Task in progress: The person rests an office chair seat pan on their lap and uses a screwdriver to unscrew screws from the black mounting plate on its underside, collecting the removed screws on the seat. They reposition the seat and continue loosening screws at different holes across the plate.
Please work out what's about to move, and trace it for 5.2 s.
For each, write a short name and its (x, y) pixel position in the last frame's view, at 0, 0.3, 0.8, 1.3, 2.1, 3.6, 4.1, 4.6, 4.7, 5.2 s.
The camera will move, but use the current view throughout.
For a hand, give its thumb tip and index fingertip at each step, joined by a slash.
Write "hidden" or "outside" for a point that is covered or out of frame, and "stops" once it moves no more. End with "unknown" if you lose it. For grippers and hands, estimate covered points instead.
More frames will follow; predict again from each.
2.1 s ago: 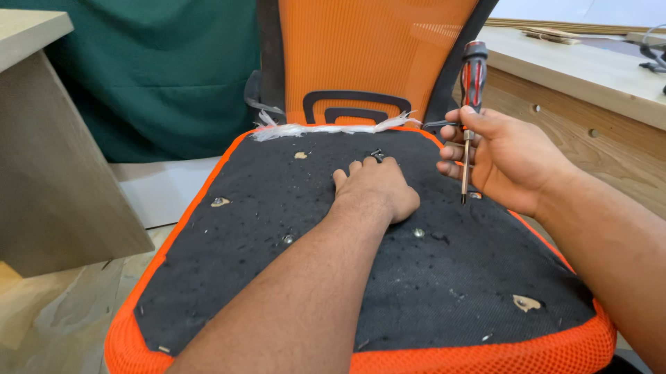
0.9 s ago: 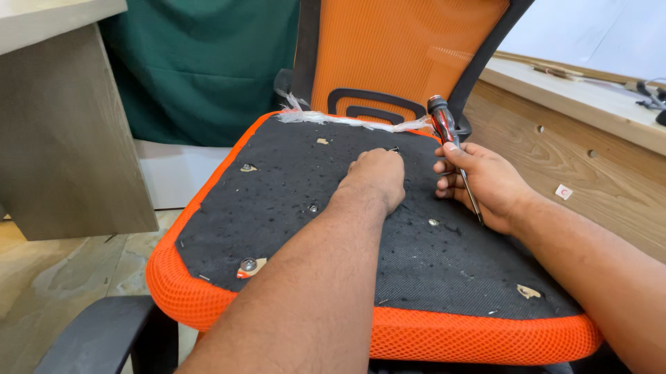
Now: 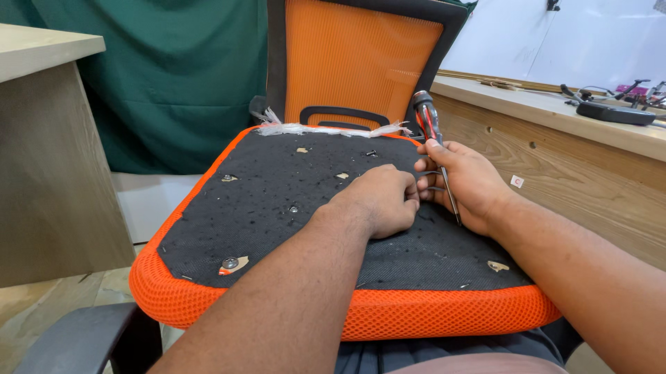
red and black screwdriver: (434, 143) (433, 146) (453, 136) (468, 129) (443, 119) (437, 121) (437, 126) (428, 126) stops
left hand: (414, 205)/(410, 205) (418, 215)/(407, 213) (417, 215)/(406, 212) (415, 219)/(402, 217) (417, 217)/(399, 217) (416, 219)/(400, 214) (417, 220)/(401, 216) (415, 220)/(392, 206) stops
right hand: (433, 142)/(422, 153) (433, 145)/(420, 155) (446, 136)/(440, 146) (465, 129)/(453, 133) (441, 127)/(420, 123) (442, 128)/(413, 133) (421, 143)/(418, 146) (416, 170)/(408, 173) (414, 171)/(416, 173) (418, 169)/(404, 171)

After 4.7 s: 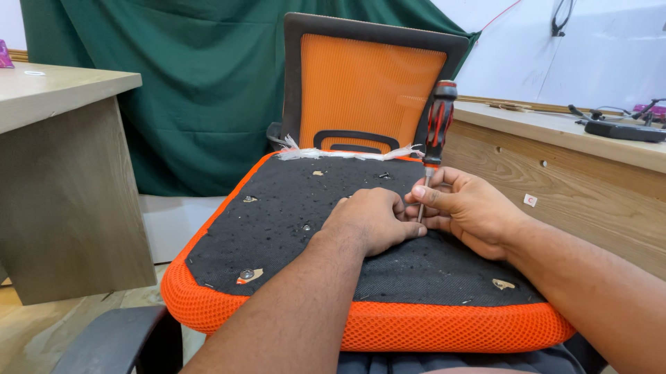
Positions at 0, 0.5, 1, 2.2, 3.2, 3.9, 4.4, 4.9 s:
left hand: (425, 235)/(402, 225) (424, 235)/(402, 221) (423, 235)/(401, 223) (411, 229)/(394, 219) stops
right hand: (422, 189)/(424, 191) (427, 187)/(413, 189) (427, 188)/(411, 191) (418, 190)/(407, 192) (415, 198)/(416, 195) (420, 194)/(409, 190) (418, 195)/(408, 194) (422, 193)/(414, 191)

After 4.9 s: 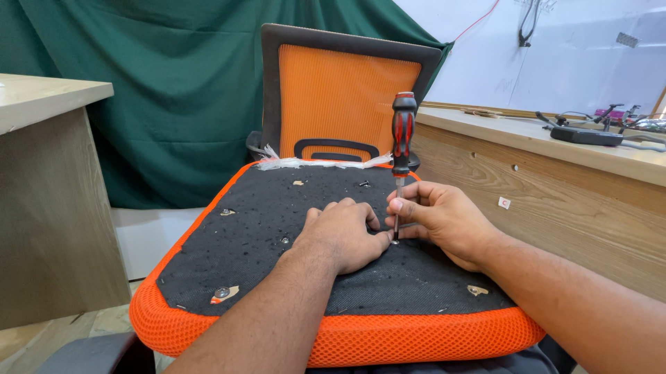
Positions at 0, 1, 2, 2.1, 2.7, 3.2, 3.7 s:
red and black screwdriver: (401, 160) (404, 160) (407, 161) (406, 162) (413, 161) (419, 157) (503, 188)
small black screw: (395, 238) (397, 237) (396, 237) (395, 237) (397, 234) (398, 233) (423, 216)
left hand: (391, 240)/(373, 232) (391, 239)/(372, 231) (389, 238)/(373, 232) (388, 238)/(371, 233) (342, 234)/(336, 233) (294, 225)/(288, 227) (310, 228)/(304, 233)
right hand: (398, 203)/(392, 201) (396, 198)/(393, 202) (394, 200)/(393, 201) (401, 199)/(391, 200) (401, 192)/(395, 197) (407, 190)/(399, 195) (459, 200)/(452, 212)

